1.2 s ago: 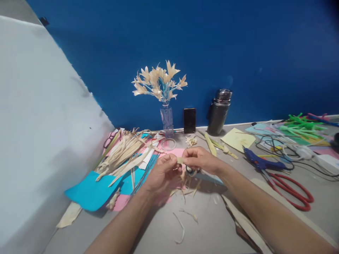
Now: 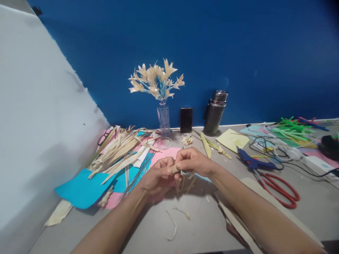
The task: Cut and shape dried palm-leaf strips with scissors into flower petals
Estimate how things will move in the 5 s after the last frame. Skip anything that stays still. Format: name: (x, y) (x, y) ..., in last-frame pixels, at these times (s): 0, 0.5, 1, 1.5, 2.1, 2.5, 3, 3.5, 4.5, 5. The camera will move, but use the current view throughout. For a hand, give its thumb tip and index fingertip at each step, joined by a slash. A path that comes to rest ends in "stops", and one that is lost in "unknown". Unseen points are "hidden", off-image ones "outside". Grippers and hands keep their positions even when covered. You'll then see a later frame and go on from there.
dried palm-leaf strip: (175, 169) (174, 168) (173, 166) (175, 164) (177, 166) (177, 168) (177, 168) (175, 165) (164, 152) (169, 160)
small black-handled scissors: (183, 169) (183, 169) (183, 169) (183, 169) (183, 169) (183, 169) (183, 169) (183, 169) (183, 169) (185, 160)
left hand: (174, 171)/(168, 172) (178, 169)/(172, 172) (177, 172)/(176, 170) (176, 171)/(175, 168) (179, 167)/(176, 169) (178, 166)/(176, 167) (179, 169)/(176, 169) (179, 168)/(172, 171) (169, 153)/(168, 153) (174, 159)/(171, 161)
right hand: (176, 166)/(180, 167) (176, 166)/(182, 167) (179, 163)/(182, 165) (180, 159)/(184, 162) (177, 163)/(183, 165) (177, 166)/(183, 167) (177, 168)/(182, 168) (179, 163)/(184, 165) (172, 146)/(172, 147) (183, 170)/(193, 169)

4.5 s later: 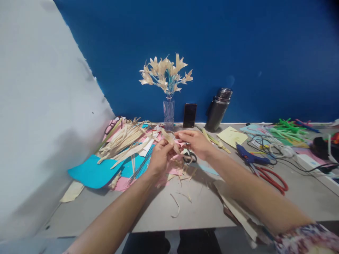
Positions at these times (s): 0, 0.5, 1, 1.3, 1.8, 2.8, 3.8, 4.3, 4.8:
dried palm-leaf strip: (171, 141) (175, 150) (179, 158) (179, 157) (170, 140) (178, 156) (180, 153) (173, 148) (172, 149)
small black-handled scissors: (189, 155) (188, 152) (190, 152) (190, 150) (208, 143) (200, 159) (191, 152) (184, 151) (184, 151)
left hand: (176, 142)/(174, 143) (179, 149)/(176, 151) (183, 154)/(181, 154) (183, 152)/(182, 151) (174, 145)/(171, 145) (184, 154)/(181, 154) (187, 150)/(185, 158) (181, 148)/(180, 153) (183, 148)/(178, 152)
right hand: (179, 136)/(178, 138) (185, 160)/(194, 160) (188, 156)/(195, 159) (193, 158)/(195, 161) (192, 152)/(192, 151) (202, 159)/(211, 160) (195, 150)/(196, 154) (182, 158)/(189, 159) (190, 157)/(192, 159)

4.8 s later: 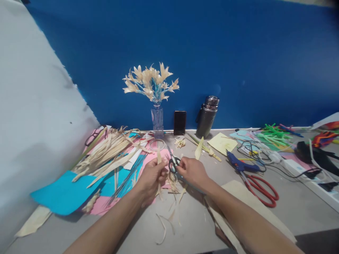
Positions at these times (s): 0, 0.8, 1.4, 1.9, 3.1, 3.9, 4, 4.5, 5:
small black-handled scissors: (173, 162) (177, 159) (178, 167) (179, 170) (171, 169) stops
left hand: (170, 160)/(165, 164) (165, 158)/(168, 162) (165, 160)/(165, 166) (159, 152)/(162, 159) (165, 156)/(162, 162) (166, 161)/(162, 164) (166, 162)/(162, 165) (161, 158)/(158, 159) (162, 159)/(158, 160)
right hand: (180, 168)/(182, 170) (176, 165)/(175, 165) (178, 178)/(183, 174) (179, 180)/(188, 178) (167, 178)/(171, 186) (171, 175)/(174, 185) (171, 177)/(176, 187) (170, 180)/(178, 189) (169, 182)/(177, 191)

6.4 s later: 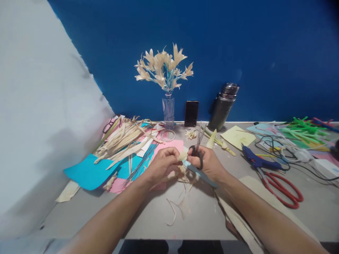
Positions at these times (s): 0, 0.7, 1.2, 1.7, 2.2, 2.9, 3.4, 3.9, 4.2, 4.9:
dried palm-leaf strip: (182, 155) (183, 159) (178, 153) (170, 143) (170, 144) (170, 146) (171, 146) (173, 154) (181, 157) (184, 155)
small black-handled scissors: (197, 150) (199, 150) (194, 150) (180, 161) (181, 161) (181, 164) (181, 161) (187, 162) (196, 150) (200, 148)
left hand: (184, 161)/(179, 161) (188, 160)/(182, 162) (184, 154)/(179, 157) (175, 147)/(170, 150) (175, 148)/(170, 150) (174, 150)/(171, 152) (174, 149)/(171, 152) (174, 154)/(170, 155) (184, 159)/(179, 163) (184, 155)/(181, 154)
right hand: (186, 160)/(190, 154) (186, 158)/(190, 155) (183, 158)/(187, 158) (178, 169)/(181, 176) (175, 171)/(184, 179) (176, 172)/(186, 182) (177, 167)/(185, 180) (189, 169)/(191, 180) (186, 161)/(188, 159) (185, 156)/(191, 153)

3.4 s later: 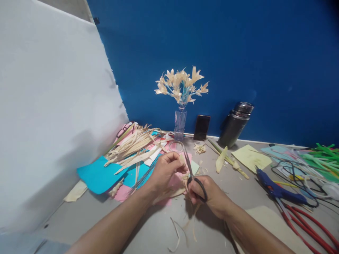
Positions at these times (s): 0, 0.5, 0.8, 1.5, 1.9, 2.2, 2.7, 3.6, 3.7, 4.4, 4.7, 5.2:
dried palm-leaf strip: (182, 159) (184, 168) (193, 173) (195, 170) (186, 164) (182, 161) (182, 161) (192, 165) (195, 171) (187, 159) stops
small black-handled scissors: (191, 176) (198, 179) (209, 166) (213, 165) (199, 170) (193, 179) (194, 180) (212, 164) (213, 164) (199, 169) (190, 176) (190, 177)
left hand: (185, 162)/(182, 165) (186, 168)/(181, 169) (195, 175)/(190, 178) (195, 170)/(191, 168) (184, 166)/(181, 166) (181, 165)/(179, 164) (181, 166)/(179, 164) (192, 168)/(187, 168) (196, 172)/(191, 173) (190, 164)/(184, 165) stops
right hand: (187, 182)/(193, 199) (201, 188)/(201, 200) (197, 177)/(198, 175) (197, 172)/(202, 170) (196, 176)/(197, 189) (193, 186)/(197, 201) (190, 191)/(200, 204) (196, 171)/(200, 168) (198, 170)/(202, 168) (196, 173)/(192, 183) (185, 184)/(189, 196) (186, 184)/(191, 195)

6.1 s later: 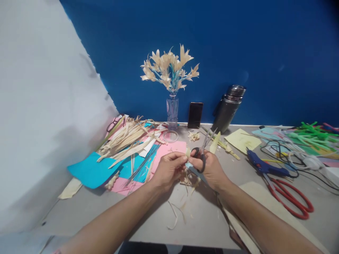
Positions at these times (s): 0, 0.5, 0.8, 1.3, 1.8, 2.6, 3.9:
dried palm-leaf strip: (188, 154) (182, 153) (174, 147) (172, 146) (185, 159) (181, 151) (175, 150)
small black-handled scissors: (202, 152) (196, 153) (182, 165) (183, 166) (202, 152) (195, 152) (186, 165)
left hand: (190, 159)/(186, 160) (185, 156)/(179, 157) (176, 148)/(172, 150) (175, 149)/(170, 151) (189, 161)/(183, 162) (185, 155)/(180, 155) (178, 157)/(175, 158)
right hand: (187, 160)/(192, 156) (185, 163)/(189, 165) (179, 172)/(183, 184) (177, 172)/(186, 184) (188, 158)/(192, 156) (188, 157)/(189, 165) (184, 176)/(190, 185)

